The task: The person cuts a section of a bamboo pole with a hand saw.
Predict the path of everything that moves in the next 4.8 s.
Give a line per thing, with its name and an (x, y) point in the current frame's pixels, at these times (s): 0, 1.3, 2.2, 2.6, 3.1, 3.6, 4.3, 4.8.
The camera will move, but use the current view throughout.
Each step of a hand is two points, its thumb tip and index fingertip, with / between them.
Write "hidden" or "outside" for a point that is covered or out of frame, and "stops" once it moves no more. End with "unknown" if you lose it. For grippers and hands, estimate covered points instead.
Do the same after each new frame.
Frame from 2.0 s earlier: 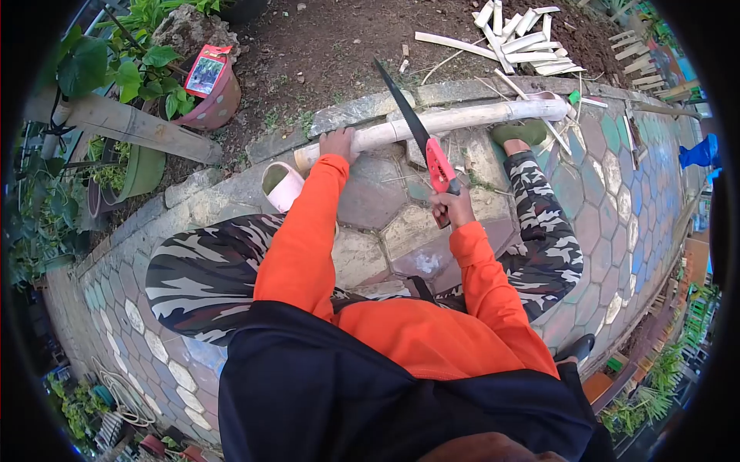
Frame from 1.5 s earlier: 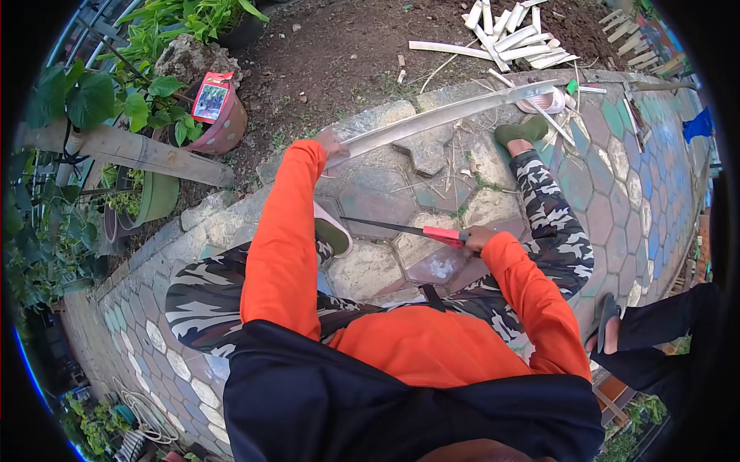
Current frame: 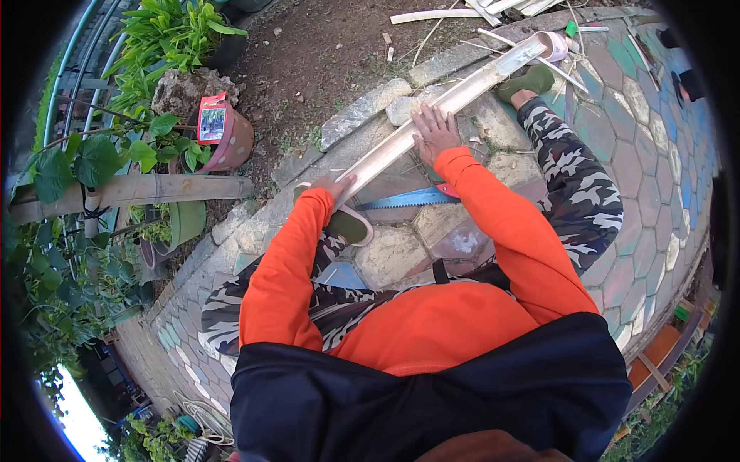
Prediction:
hand saw with red handle: (419, 198) (419, 198) (431, 198) (431, 192) (430, 192) (428, 194) (419, 162) (420, 172)
long split bamboo pole: (430, 118) (448, 102) (459, 95) (448, 95) (429, 90) (441, 103) (440, 106) (452, 87)
left hand: (355, 176)/(330, 189) (357, 183)/(334, 168) (360, 158)/(358, 176) (363, 153)/(347, 162) (348, 146)/(330, 150) (346, 166)/(337, 152) (369, 165)/(340, 148) (378, 170)/(346, 151)
right hand: (417, 135)/(415, 111) (592, 131)/(588, 129) (468, 202)/(461, 176) (462, 211)/(446, 182) (467, 208)/(460, 181) (474, 211)/(470, 198) (453, 201)/(456, 181) (452, 205)/(453, 185)

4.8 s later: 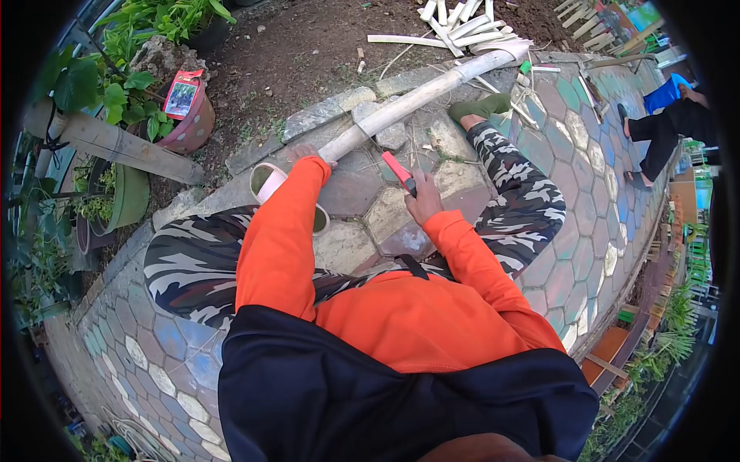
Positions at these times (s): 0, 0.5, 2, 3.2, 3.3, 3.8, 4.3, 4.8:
hand saw with red handle: (387, 158) (383, 154) (383, 156) (383, 158) (382, 160) (387, 139) (366, 154) (364, 160)
long split bamboo pole: (416, 98) (414, 107) (400, 110) (402, 109) (402, 109) (397, 111) (390, 114) (387, 116)
left hand: (336, 165)/(307, 144) (330, 158)/(315, 137) (330, 127)/(323, 144) (329, 128)/(322, 144) (327, 126)/(321, 143) (314, 130)/(309, 141) (310, 139)/(305, 150) (311, 139)/(305, 151)
right hand: (410, 195)/(412, 177) (404, 197)/(409, 182) (392, 193)/(400, 197) (396, 197)/(403, 199) (392, 197)/(399, 199) (399, 184)/(406, 187) (380, 197)/(387, 197) (379, 202)/(387, 203)

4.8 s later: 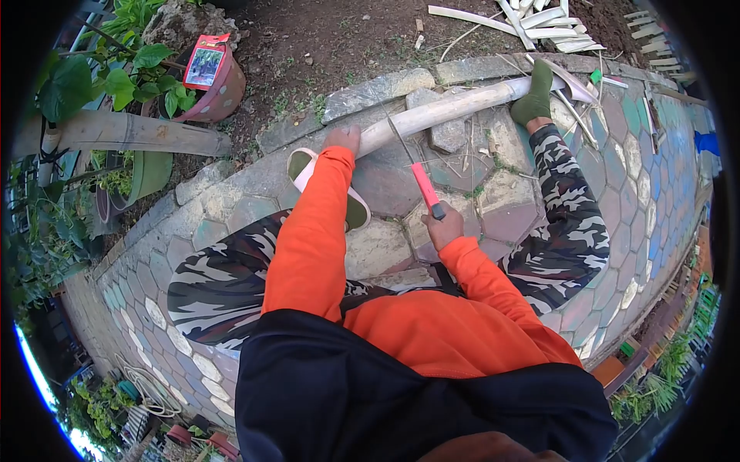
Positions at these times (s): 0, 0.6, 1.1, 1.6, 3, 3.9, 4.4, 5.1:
hand saw with red handle: (415, 165) (412, 170) (416, 173) (414, 166) (414, 160) (431, 169) (453, 143) (464, 116)
long split bamboo pole: (445, 110) (444, 108) (443, 106) (443, 108) (443, 107) (447, 98) (466, 80) (466, 56)
left hand: (356, 125)/(347, 135) (353, 127)/(347, 136) (354, 125)/(348, 134) (353, 125)/(346, 135) (354, 124)/(347, 136) (359, 117)/(357, 118) (375, 93)/(374, 96) (363, 60)/(382, 62)
right hand: (425, 215)/(433, 216) (428, 219)/(434, 220) (432, 223)/(440, 223) (428, 216)/(434, 215) (427, 219)/(434, 221) (441, 231)/(447, 231) (461, 210)/(470, 207) (471, 204)/(479, 196)

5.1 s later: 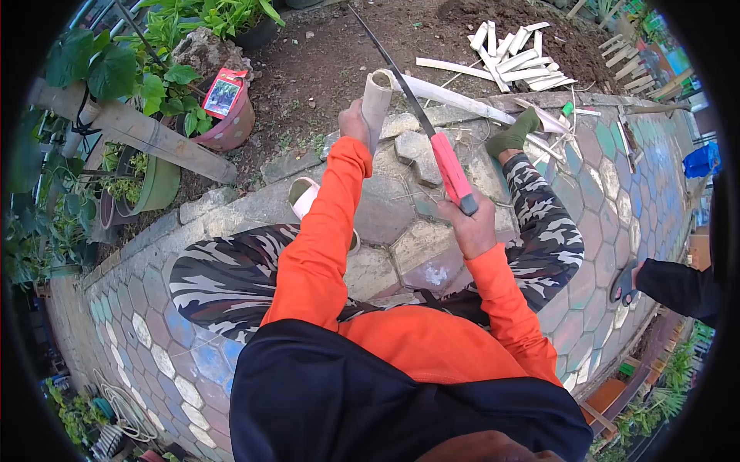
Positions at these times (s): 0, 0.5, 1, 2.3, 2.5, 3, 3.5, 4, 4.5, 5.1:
hand saw with red handle: (432, 134) (474, 118) (501, 143) (450, 161) (450, 161) (450, 161) (450, 161) (450, 161) (450, 161) (425, 147)
long split bamboo pole: (439, 95) (380, 24) (314, 38) (445, 131) (467, 130) (569, 143) (547, 150) (492, 121) (401, 66) (424, 78)
short bamboo piece: hidden hidden hidden hidden hidden (286, 170) (462, 78) (417, 71) stops
left hand: (358, 99)/(373, 102) outside/(287, 7) outside (345, 175)/(289, 142) (371, 180)/(321, 142) (323, 192)/(314, 165) (502, 119)/(504, 76) (425, 188)/(420, 159) (365, 151)/(346, 130) (363, 148)/(349, 121)
right hand: (443, 205)/(449, 199) (469, 198)/(473, 190) (493, 202)/(495, 202) (565, 144)/(546, 119) (601, 144)/(587, 118) (584, 131)/(583, 118) (581, 141)/(570, 125) (509, 132)/(496, 131) (438, 173)/(439, 159) (377, 141)/(389, 134)

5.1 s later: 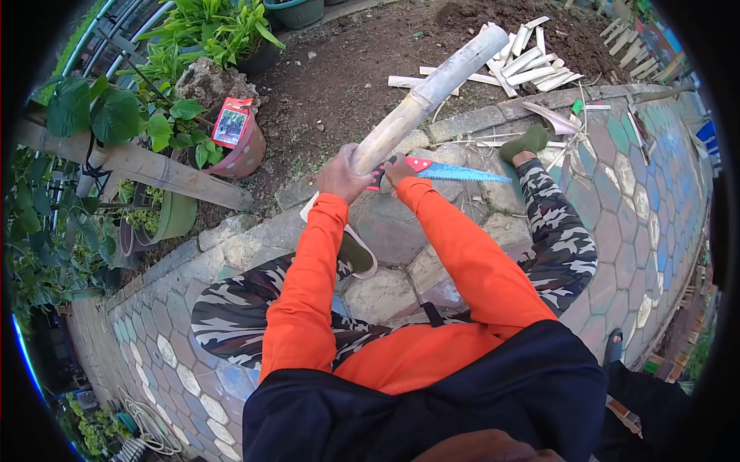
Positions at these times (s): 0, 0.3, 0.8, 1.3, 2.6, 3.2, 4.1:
hand saw with red handle: (432, 170) (432, 176) (424, 186) (443, 184) (463, 177) stops
long split bamboo pole: (425, 97) (428, 109) (414, 118) (440, 130) (461, 106) stops
left hand: (371, 175)/(355, 147) (381, 180)/(364, 153) (380, 192)/(359, 168) (418, 199)/(399, 179) (317, 86)/(317, 66) (356, 71)/(352, 33) (346, 84)/(336, 64)
right hand: (387, 162)/(399, 154) (403, 212)/(407, 199) (418, 237)/(411, 215) (453, 228)/(445, 209) (668, 330)/(672, 296) (671, 365)/(683, 332) (672, 366)/(690, 326)

